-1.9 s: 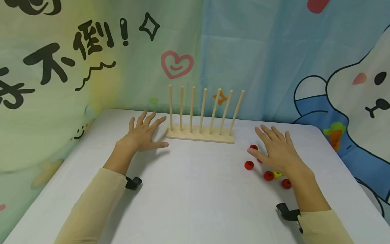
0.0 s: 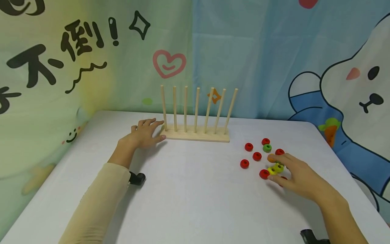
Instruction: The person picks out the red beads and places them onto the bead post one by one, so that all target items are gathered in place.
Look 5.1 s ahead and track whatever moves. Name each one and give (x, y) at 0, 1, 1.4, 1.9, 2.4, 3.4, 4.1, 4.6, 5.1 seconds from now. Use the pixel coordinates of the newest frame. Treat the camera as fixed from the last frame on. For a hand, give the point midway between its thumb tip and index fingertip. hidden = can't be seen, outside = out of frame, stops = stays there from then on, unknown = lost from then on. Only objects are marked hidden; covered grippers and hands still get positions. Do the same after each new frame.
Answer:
red wooden bead: (283, 179) (283, 179) (283, 182) (283, 184) (281, 180) (261, 161) (247, 150) (240, 141) (233, 135)
right hand: (270, 167) (280, 181) (281, 184) (282, 185) (279, 181) (259, 162) (249, 151) (242, 142) (234, 136)

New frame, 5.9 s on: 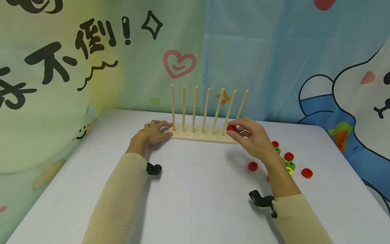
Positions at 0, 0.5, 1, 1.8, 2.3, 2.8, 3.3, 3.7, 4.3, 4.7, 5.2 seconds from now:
red wooden bead: (232, 128) (226, 120) (225, 109) (226, 89) (224, 90) (212, 132) stops
right hand: (232, 130) (227, 121) (225, 110) (226, 92) (224, 90) (224, 91) (232, 95) (241, 103) (249, 113) (257, 123) (261, 135)

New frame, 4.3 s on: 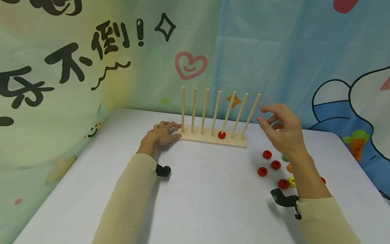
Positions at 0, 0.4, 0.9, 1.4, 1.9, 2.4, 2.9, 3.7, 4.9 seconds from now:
red wooden bead: (283, 184) (283, 184) (283, 184) (283, 184) (283, 184) (283, 184) (283, 184) (284, 178) (278, 159)
right hand: (262, 117) (269, 127) (273, 139) (276, 156) (279, 166) (282, 174) (284, 182) (283, 177) (276, 161)

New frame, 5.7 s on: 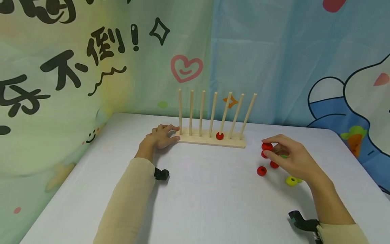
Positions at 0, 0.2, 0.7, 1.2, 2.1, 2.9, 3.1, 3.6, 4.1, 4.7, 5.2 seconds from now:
red wooden bead: (267, 146) (264, 144) (256, 138) (250, 128) (238, 115) (230, 100) (230, 96) (231, 92) (226, 112) (220, 133) (220, 133)
right hand: (266, 149) (263, 146) (257, 139) (252, 130) (238, 118) (233, 102) (232, 97) (233, 94) (231, 93) (234, 107) (247, 124)

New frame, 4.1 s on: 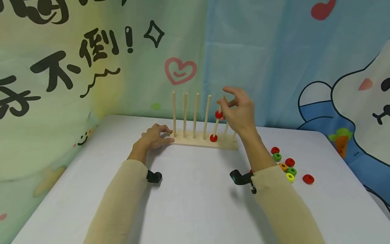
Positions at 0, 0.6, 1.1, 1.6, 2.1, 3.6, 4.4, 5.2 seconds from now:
red wooden bead: (219, 115) (214, 135) stops
right hand: (225, 96) (228, 110) (240, 126) (245, 132) (263, 136) (300, 155) (314, 171) (310, 181)

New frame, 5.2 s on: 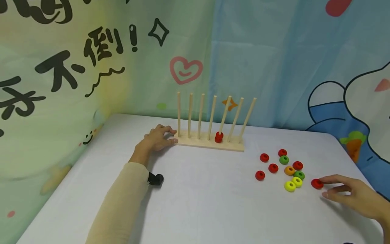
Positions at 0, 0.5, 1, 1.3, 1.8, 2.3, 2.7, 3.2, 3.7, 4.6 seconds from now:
red wooden bead: (317, 184) (315, 184) (317, 189) (316, 188) (317, 189) (318, 189) (317, 188) (317, 188) (313, 175) (288, 145)
right hand: (319, 185) (314, 184) (313, 188) (314, 187) (314, 187) (315, 187) (314, 186) (314, 186) (308, 172) (286, 147)

